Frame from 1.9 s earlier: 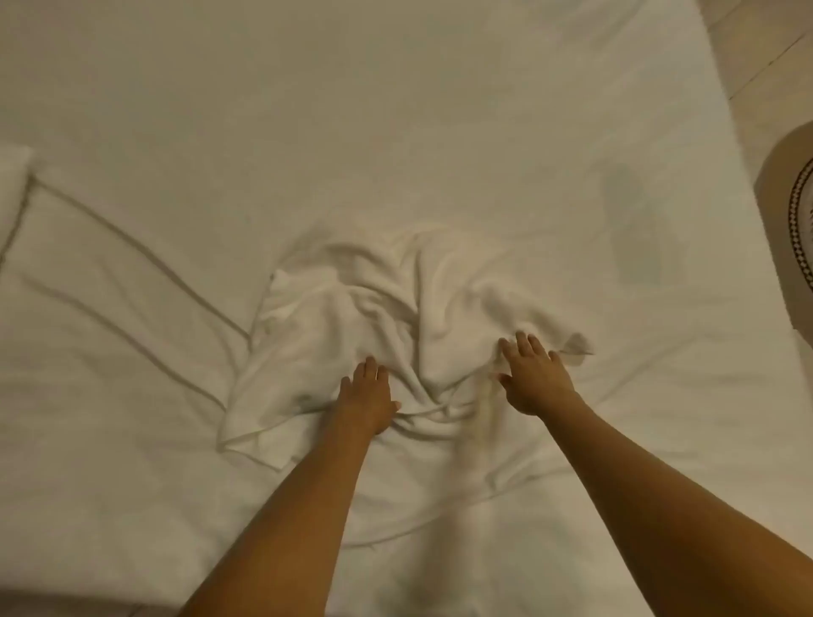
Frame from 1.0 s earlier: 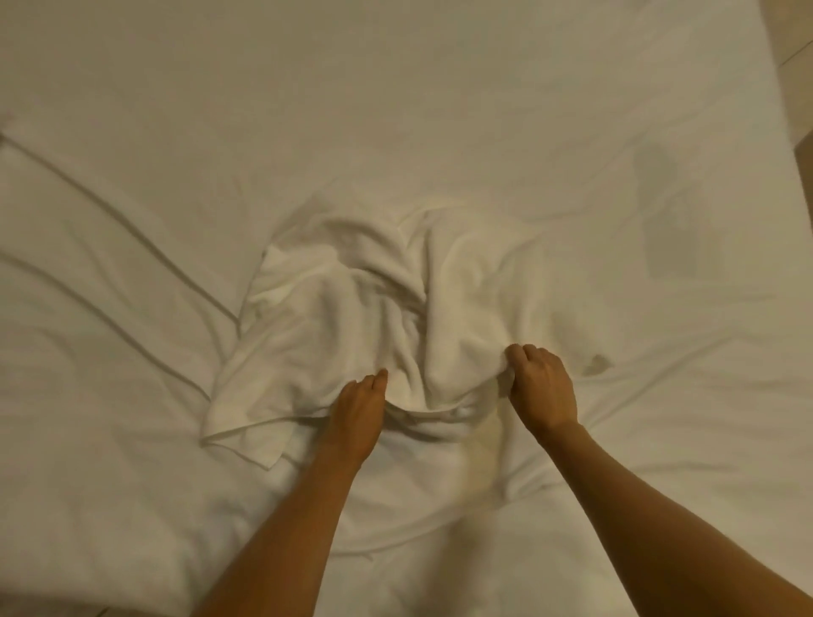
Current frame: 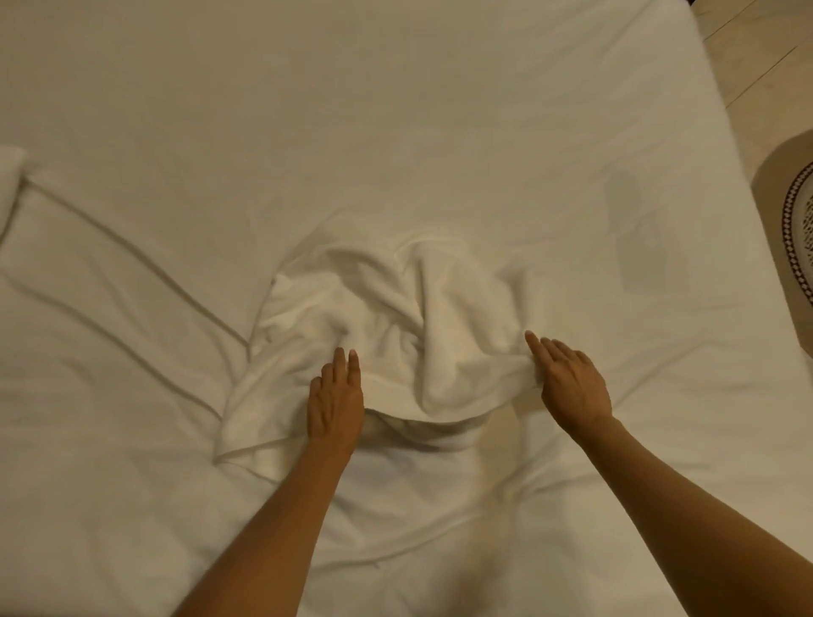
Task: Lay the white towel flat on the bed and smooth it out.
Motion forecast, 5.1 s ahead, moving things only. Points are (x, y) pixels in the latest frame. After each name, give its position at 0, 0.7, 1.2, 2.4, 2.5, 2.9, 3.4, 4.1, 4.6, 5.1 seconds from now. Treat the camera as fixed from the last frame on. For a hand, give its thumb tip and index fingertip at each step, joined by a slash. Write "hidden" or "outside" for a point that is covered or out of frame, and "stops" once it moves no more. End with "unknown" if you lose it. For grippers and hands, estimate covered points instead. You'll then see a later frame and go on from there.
white towel: (391, 341) (394, 330) (446, 18) (418, 281) (420, 279) (420, 273) (422, 277) (410, 371) (399, 372) (399, 372)
left hand: (346, 386)/(349, 344) (319, 338)/(319, 302) outside (295, 416)/(305, 366) (304, 409)/(311, 363) (293, 399)/(315, 357) (273, 414)/(302, 372) (269, 568)/(267, 508) (326, 508)/(314, 464) (484, 358)/(479, 319)
right hand: (559, 371)/(536, 327) (547, 342)/(537, 316) outside (529, 417)/(521, 381) (533, 415)/(528, 377) (526, 383)/(507, 340) (574, 399)/(536, 363) (532, 575)/(517, 509) (521, 520)/(533, 484) (575, 409)/(599, 388)

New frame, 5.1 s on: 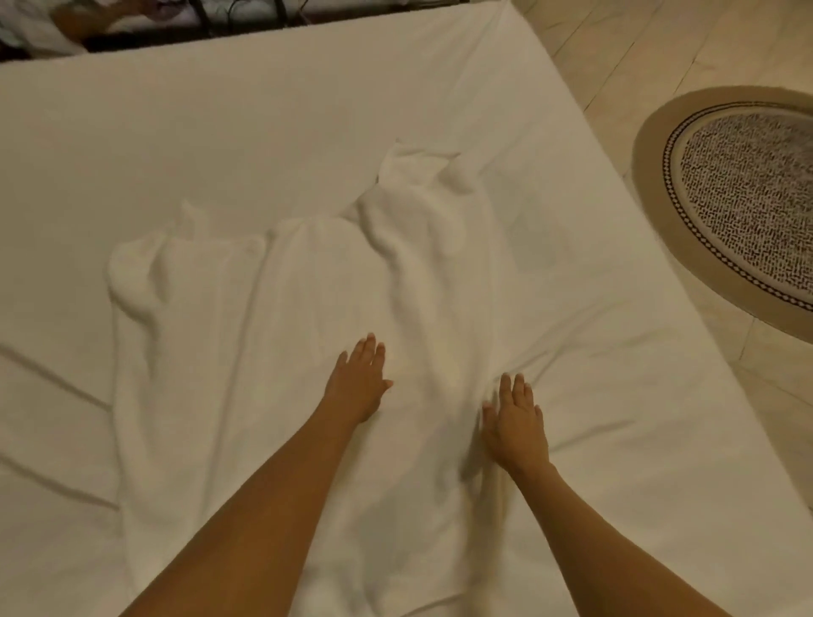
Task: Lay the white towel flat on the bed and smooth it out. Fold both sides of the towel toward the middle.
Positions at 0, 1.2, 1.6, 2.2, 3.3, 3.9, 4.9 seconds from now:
white towel: (305, 407) (305, 407) (298, 348) (296, 403) (300, 405) (296, 408) (311, 381)
left hand: (390, 373)/(380, 335) (480, 263)/(462, 237) (428, 254)/(433, 220) (346, 295)/(344, 261) (370, 309)/(381, 311) (366, 300)/(377, 283) (436, 272)/(438, 279)
right hand: (488, 401)/(508, 374) (467, 369)/(491, 349) (468, 371)/(487, 339) (403, 382)/(423, 356) (428, 316)/(423, 289) (404, 332)/(398, 324) (565, 384)/(564, 371)

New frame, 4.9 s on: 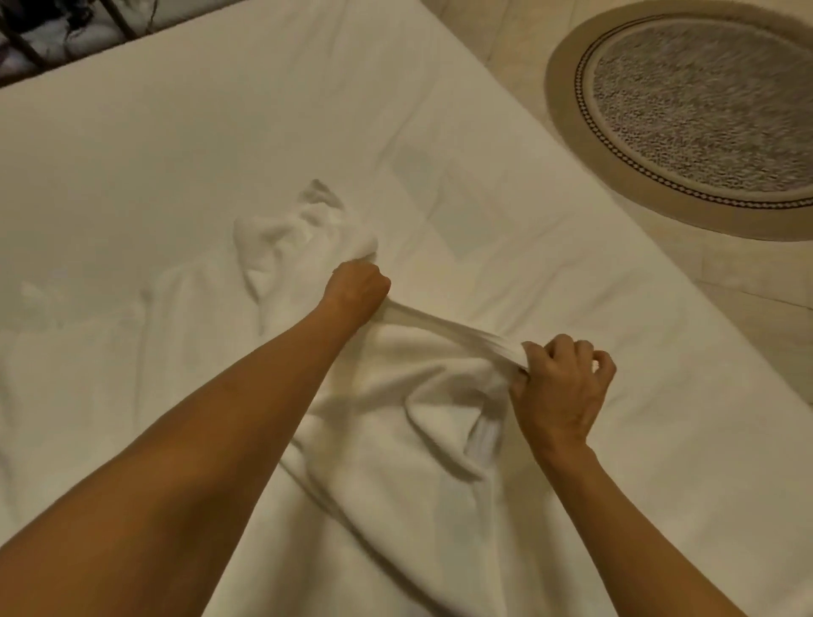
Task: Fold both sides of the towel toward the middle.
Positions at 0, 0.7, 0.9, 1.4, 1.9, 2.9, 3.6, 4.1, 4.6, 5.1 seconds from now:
white towel: (267, 439) (389, 376) (380, 379) (380, 379) (380, 379) (377, 411) (378, 407) (387, 351) (388, 381) (388, 381)
left hand: (354, 285)/(360, 292) (590, 239)/(596, 203) (606, 272)/(596, 234) (601, 269)/(594, 231) (450, 193)/(436, 161) (403, 317)/(392, 276) (386, 276)/(374, 246) (351, 140)/(350, 142) (406, 178)/(384, 155) (408, 218)/(388, 198)
right hand: (536, 378)/(530, 363) (724, 347)/(766, 318) (674, 341)/(696, 315) (672, 338)/(696, 312) (641, 286)/(657, 265) (497, 305)/(498, 266) (426, 236)/(450, 252) (493, 107)/(502, 99) (455, 179)/(463, 153) (445, 215)/(449, 190)

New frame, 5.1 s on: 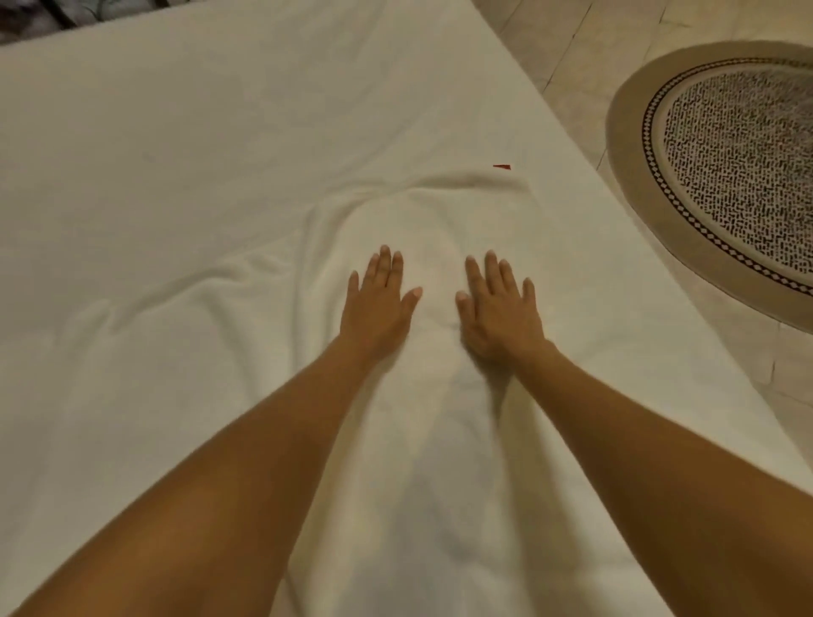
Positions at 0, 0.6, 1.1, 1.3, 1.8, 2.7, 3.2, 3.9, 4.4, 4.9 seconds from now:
white towel: (368, 433) (368, 433) (368, 433) (368, 433) (378, 474) (366, 469) (397, 440) (396, 443) (382, 463) (358, 476)
left hand: (414, 287)/(395, 253) (142, 520)/(121, 467) outside outside outside outside outside outside outside outside
right hand: (464, 291)/(475, 256) (246, 518)/(264, 449) outside outside outside outside outside/(91, 570) outside/(138, 568) outside/(133, 587) outside

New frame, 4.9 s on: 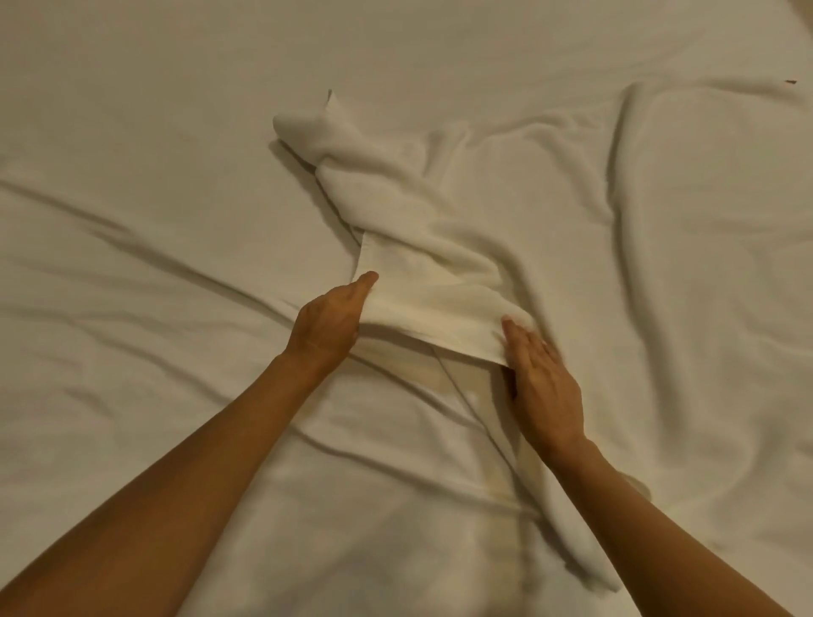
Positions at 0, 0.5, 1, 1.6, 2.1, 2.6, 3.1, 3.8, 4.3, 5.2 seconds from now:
white towel: (591, 312) (507, 318) (397, 376) (388, 363) (388, 363) (388, 363) (373, 351) (432, 369) (421, 363) (273, 296)
left hand: (336, 313)/(365, 274) (130, 423)/(190, 384) (4, 584)/(42, 521) (98, 541)/(100, 481) (108, 529)/(112, 470) (153, 352)/(147, 325) (213, 334)/(193, 297) (250, 387)/(257, 352) (232, 355)/(226, 322) (47, 284)/(48, 290)
right hand: (522, 376)/(514, 326) (399, 487)/(380, 418) (275, 611)/(253, 538) (245, 556)/(269, 503) (252, 546)/(280, 497) (240, 266)/(217, 216) (254, 234)/(248, 217) (359, 294)/(352, 277) (330, 245)/(313, 219) (93, 129)/(85, 115)

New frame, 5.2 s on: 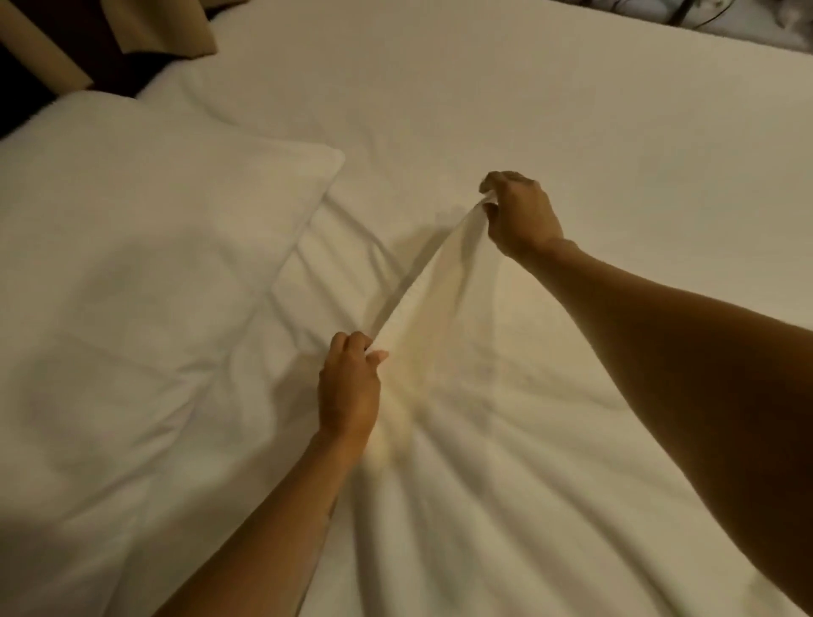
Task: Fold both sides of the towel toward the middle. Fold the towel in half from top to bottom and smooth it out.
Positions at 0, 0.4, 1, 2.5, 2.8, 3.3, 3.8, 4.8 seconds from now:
white towel: (597, 458) (586, 466) (586, 466) (592, 513) (617, 546) outside outside outside
left hand: (376, 349)/(369, 352) (427, 401)/(410, 360) (425, 402)/(413, 353) (409, 326)/(451, 284) (411, 320)/(460, 290) (498, 277)/(566, 264) outside outside
right hand: (491, 205)/(484, 185) (445, 282)/(457, 251) (474, 335)/(483, 298) (328, 546)/(374, 511) (328, 585)/(373, 521) outside outside outside

